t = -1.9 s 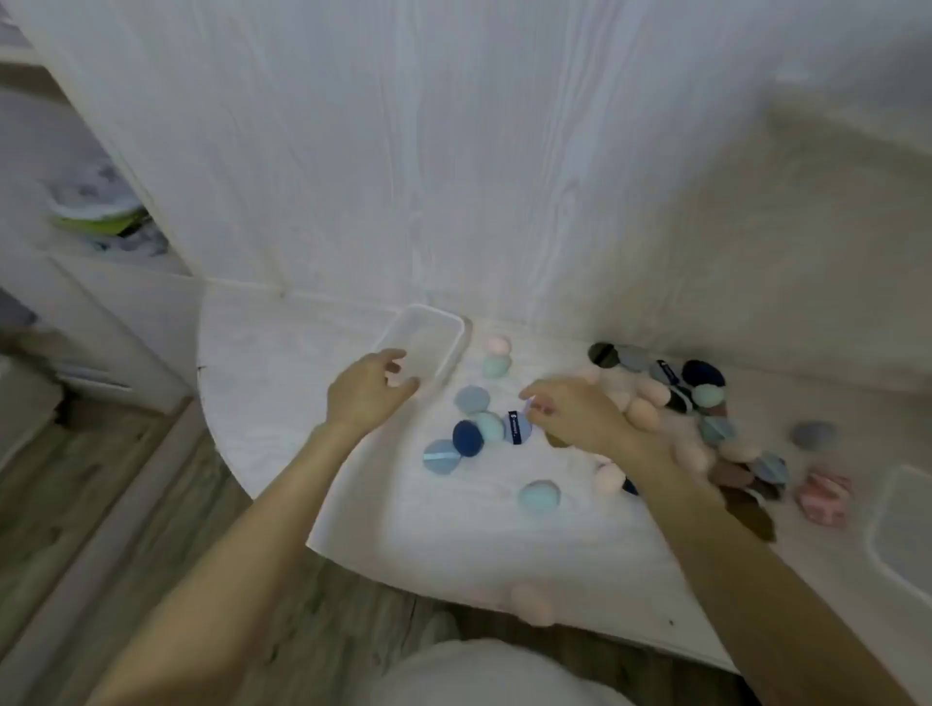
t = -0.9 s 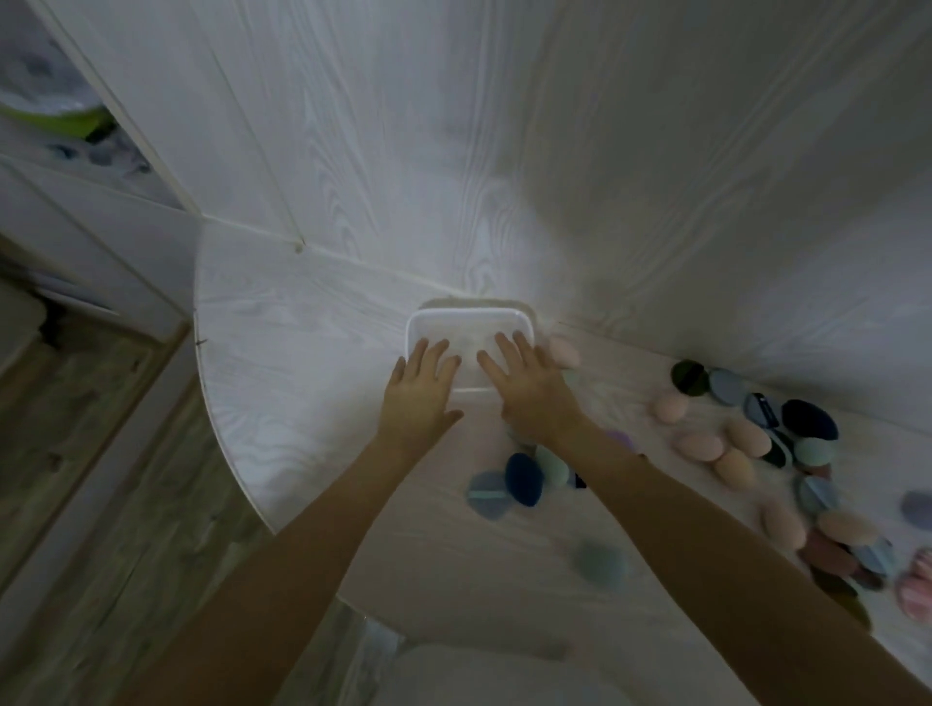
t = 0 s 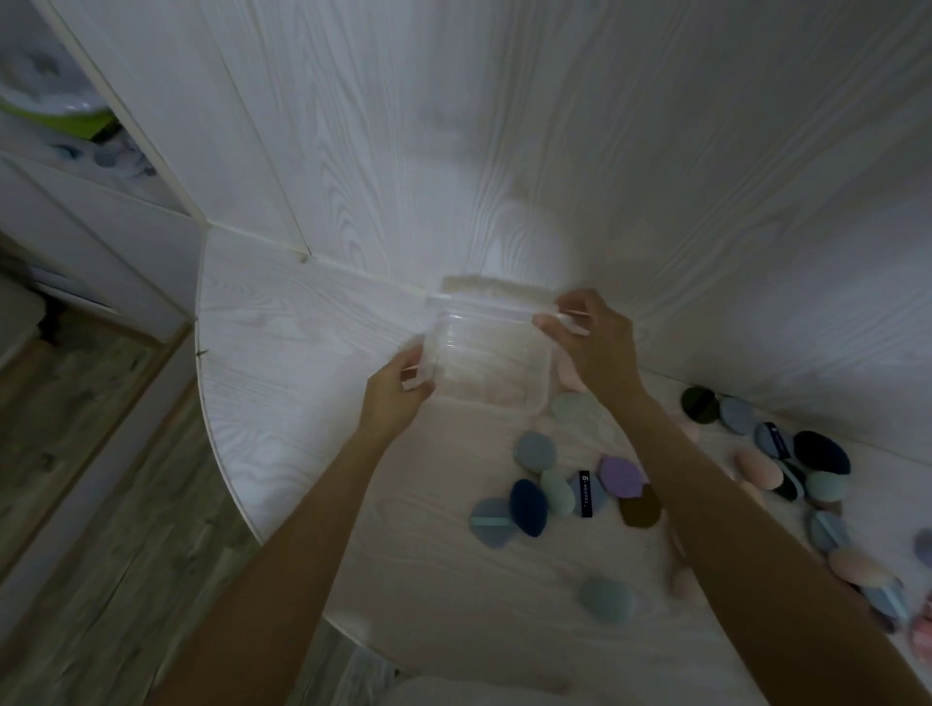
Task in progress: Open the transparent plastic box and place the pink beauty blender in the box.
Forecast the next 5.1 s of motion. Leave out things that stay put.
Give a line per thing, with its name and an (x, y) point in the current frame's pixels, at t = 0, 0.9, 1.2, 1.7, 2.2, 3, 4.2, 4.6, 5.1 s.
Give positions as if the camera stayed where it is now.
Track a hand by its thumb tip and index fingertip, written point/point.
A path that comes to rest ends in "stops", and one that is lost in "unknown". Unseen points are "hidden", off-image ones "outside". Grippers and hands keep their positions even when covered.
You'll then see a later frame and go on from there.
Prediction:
transparent plastic box with hinged lid: (488, 354) (517, 377) (512, 379) (523, 368) (528, 363) (516, 362) stops
pink beauty blender: (568, 374) (568, 374) (552, 376) (518, 379) (474, 389) (496, 393) hidden hidden hidden
pink beauty blender: (681, 434) (681, 434) (681, 434) (681, 434) (681, 434) (681, 434) (518, 392) (504, 397) (495, 405)
pink beauty blender: (710, 476) (710, 476) (710, 476) (710, 476) (710, 476) hidden (619, 423) (578, 399) (538, 394)
left hand: (432, 381)/(424, 344) (444, 389)/(441, 358) (434, 387)/(439, 365) (457, 391)/(456, 364) (463, 380)/(460, 357) (609, 431)/(625, 405) (516, 400)/(529, 386) (501, 392)/(515, 386) (489, 416)/(499, 395)
right hand: (535, 318)/(554, 307) (605, 370)/(609, 357) (573, 380)/(583, 372) (518, 390)/(519, 366) (477, 395)/(472, 380) (670, 469)/(661, 452) (614, 428)/(633, 404) (576, 410)/(586, 388) (535, 393)/(542, 384)

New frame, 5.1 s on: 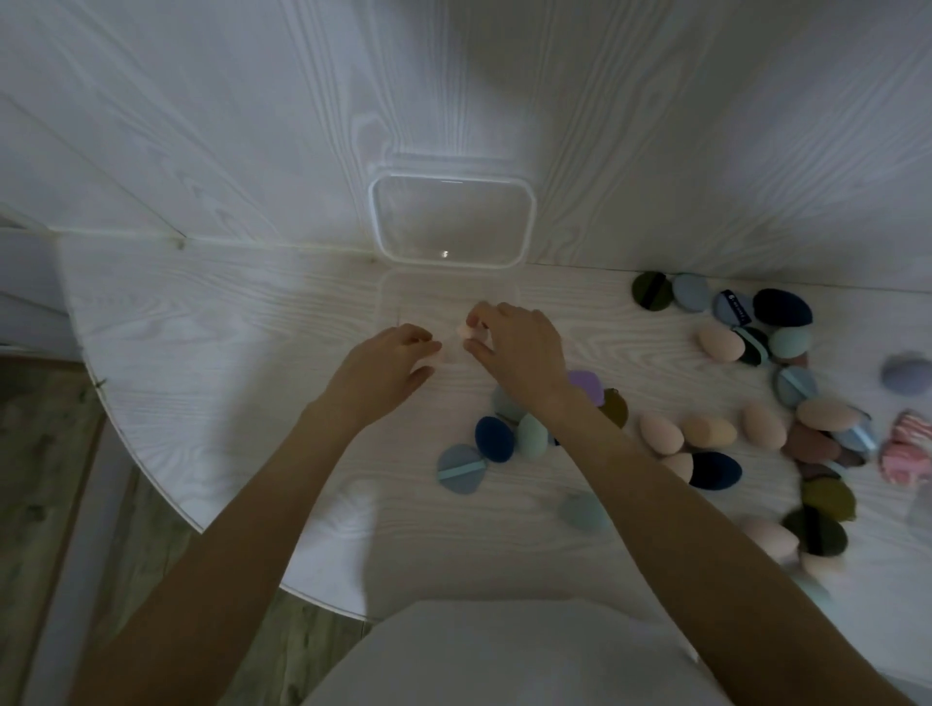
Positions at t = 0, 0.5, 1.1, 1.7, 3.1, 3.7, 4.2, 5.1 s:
pink beauty blender: (661, 434) (661, 434) (661, 434) (661, 434) (492, 341) (499, 349) stops
pink beauty blender: (677, 467) (677, 467) (677, 467) (677, 467) hidden hidden (588, 354) (496, 319)
left hand: (427, 368)/(434, 341) (440, 365)/(443, 341) (445, 362)/(438, 321) (443, 366)/(437, 332) (448, 371)/(452, 349) (451, 364)/(459, 342) (460, 371)/(461, 343) (461, 367)/(462, 342)
right hand: (467, 332)/(474, 319) (467, 326)/(466, 325) (472, 326)/(467, 316) (472, 323)/(464, 318) (495, 338)/(494, 331) (612, 372)/(589, 355) (576, 369)/(593, 332) (523, 347)/(508, 331)

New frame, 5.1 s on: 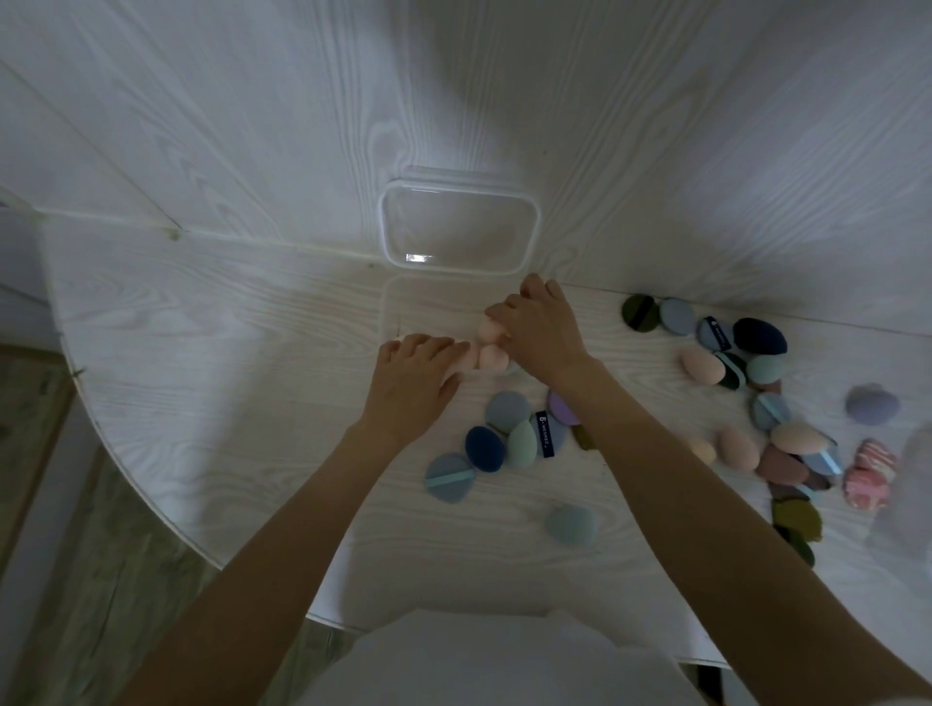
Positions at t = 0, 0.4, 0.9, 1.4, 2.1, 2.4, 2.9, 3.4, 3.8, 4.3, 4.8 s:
pink beauty blender: (702, 364) (702, 364) (702, 364) (712, 371) (463, 311) (468, 320) hidden hidden hidden hidden (468, 332)
pink beauty blender: (738, 447) (738, 447) (742, 444) (745, 440) (608, 367) (578, 345) (509, 294) (508, 304) (508, 311) (507, 319) (503, 319)
left hand: (457, 375)/(458, 350) (465, 374)/(453, 343) (666, 387)/(672, 363) (705, 371)/(703, 348) (452, 322)/(472, 297) (458, 326)/(473, 302) (522, 372)/(484, 327) (496, 389)/(483, 350) (499, 391)/(485, 350) (507, 394)/(491, 315) (588, 381)/(591, 354)
right hand: (517, 359)/(503, 343) (505, 331)/(495, 318) (724, 460)/(722, 433) (741, 432)/(756, 427) (598, 368)/(621, 354) (571, 348)/(594, 334) (511, 309)/(514, 291) (519, 349)/(512, 351) (523, 358)/(519, 347) (526, 327)/(512, 313) (617, 392)/(605, 378)

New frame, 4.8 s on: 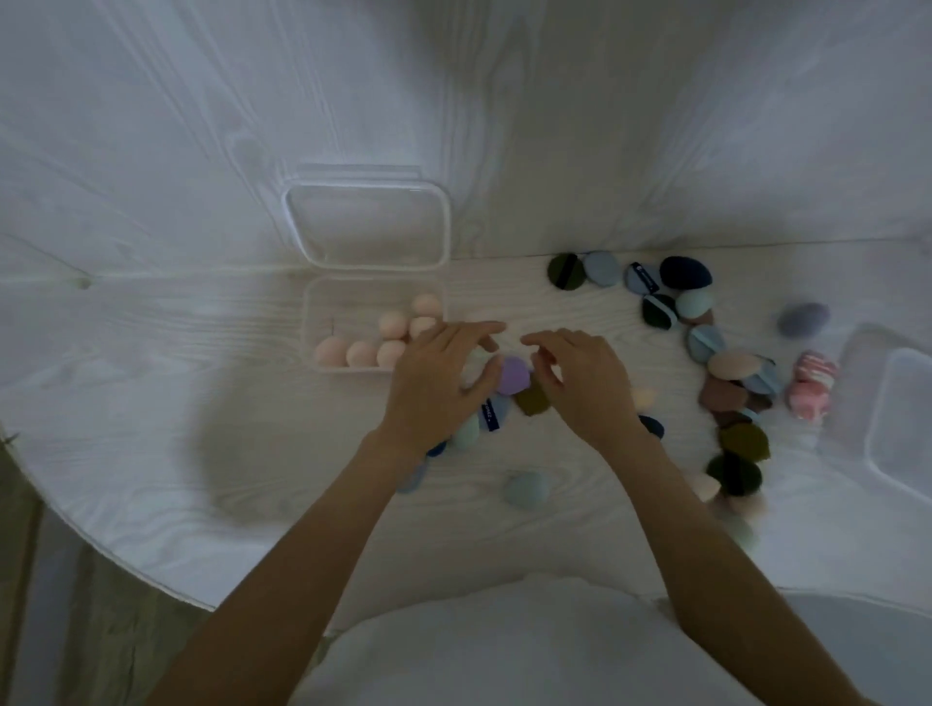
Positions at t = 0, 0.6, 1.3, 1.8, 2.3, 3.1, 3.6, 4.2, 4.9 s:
pink beauty blender: (734, 365) (734, 365) (670, 364) (366, 335) (366, 322) hidden hidden hidden (364, 346)
pink beauty blender: (702, 486) (703, 478) (743, 399) (502, 353) (448, 304) (396, 314) stops
pink beauty blender: (746, 504) (746, 504) (746, 504) (746, 504) (746, 504) (746, 504) (746, 504) (746, 504) (722, 473)
left hand: (497, 351)/(499, 323) (711, 426)/(717, 381) (685, 372)/(671, 348) (377, 345)/(359, 318) (368, 329)/(354, 312) (405, 390)/(390, 343) (405, 387)/(396, 345) (416, 375)/(396, 331) (586, 534)/(592, 510)
right hand: (541, 356)/(528, 344) (698, 498)/(704, 466) (720, 413)/(740, 378) (505, 366)/(493, 337) (452, 313)/(441, 290) (399, 325)/(403, 335) (428, 352)/(419, 345) (466, 336)/(449, 326) (735, 500)/(739, 474)

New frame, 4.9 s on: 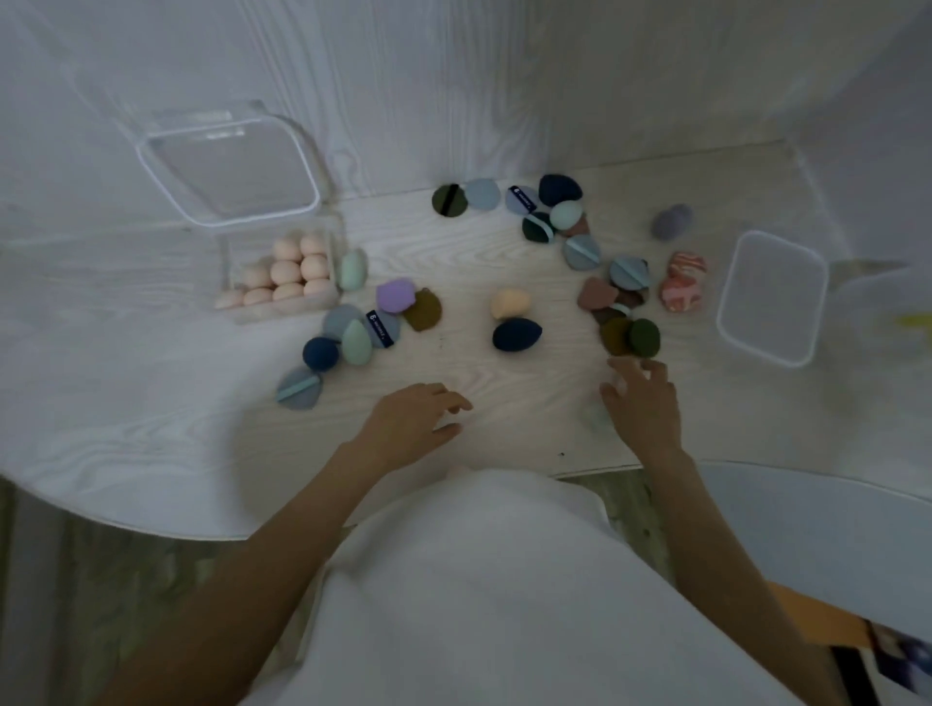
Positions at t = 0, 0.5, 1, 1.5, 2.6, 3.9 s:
pink beauty blender: (580, 345) (551, 325) (499, 314) (363, 282) (354, 277) (256, 245)
pink beauty blender: (459, 472) (463, 460) (399, 380) (272, 337) (226, 287) hidden
left hand: (462, 420)/(471, 402) (454, 463)/(468, 454) (374, 374)/(378, 368) (261, 343)/(261, 323) (206, 296)/(216, 291) (259, 344)/(236, 290)
right hand: (609, 383)/(614, 362) (544, 335)/(534, 318) (496, 328)/(486, 311) (364, 296)/(350, 283) (347, 291)/(347, 258) (242, 259)/(239, 232)

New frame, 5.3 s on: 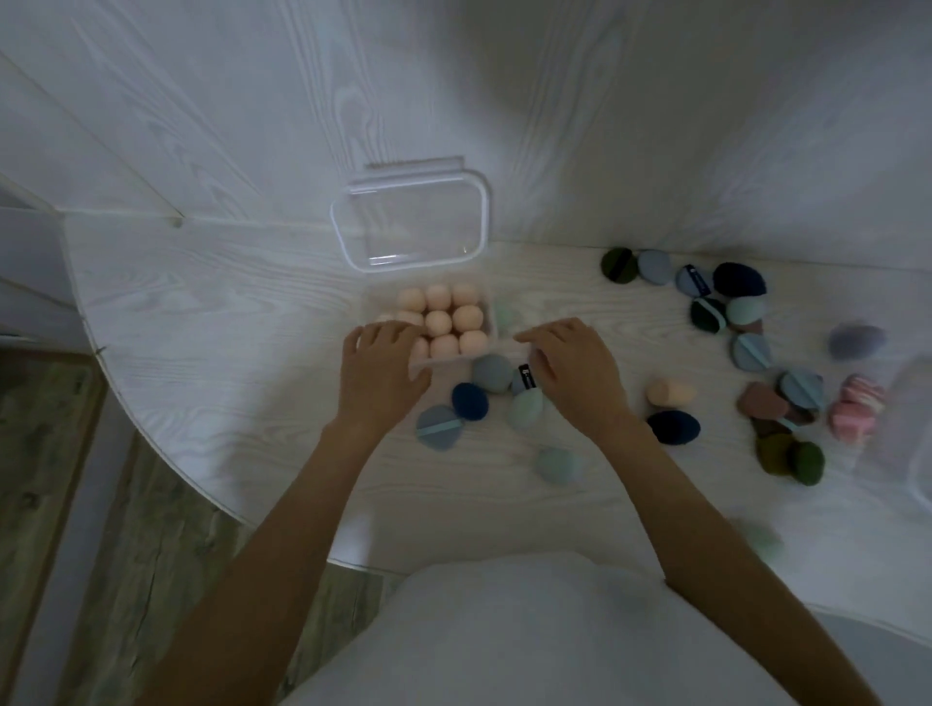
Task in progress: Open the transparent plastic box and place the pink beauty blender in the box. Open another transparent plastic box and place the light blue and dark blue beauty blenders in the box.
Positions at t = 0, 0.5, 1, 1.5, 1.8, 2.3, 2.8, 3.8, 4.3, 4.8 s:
transparent plastic box with hinged lid: (428, 306) (428, 306) (428, 306) (428, 306) (428, 306) (428, 306) (422, 301) (413, 309) stops
peach beauty blender: (671, 392) (551, 344) (402, 285) (389, 296) (381, 303) (369, 313) (368, 300) (368, 300) (368, 300) hidden
left hand: (420, 376)/(416, 336) (440, 366)/(438, 357) (413, 370)/(377, 334) (408, 377)/(386, 339) (408, 383)/(383, 349) (403, 376)/(388, 336) (348, 235)/(340, 212) (392, 358)/(348, 316) (524, 371)/(521, 338) (853, 466)/(842, 438)
right hand: (539, 351)/(525, 342) (632, 383)/(630, 349) (394, 305)/(392, 272) (385, 311)/(389, 325) (404, 330)/(396, 331) (390, 310)/(388, 317) (476, 205)/(496, 182) (450, 365)/(444, 323) (600, 414)/(595, 377) outside

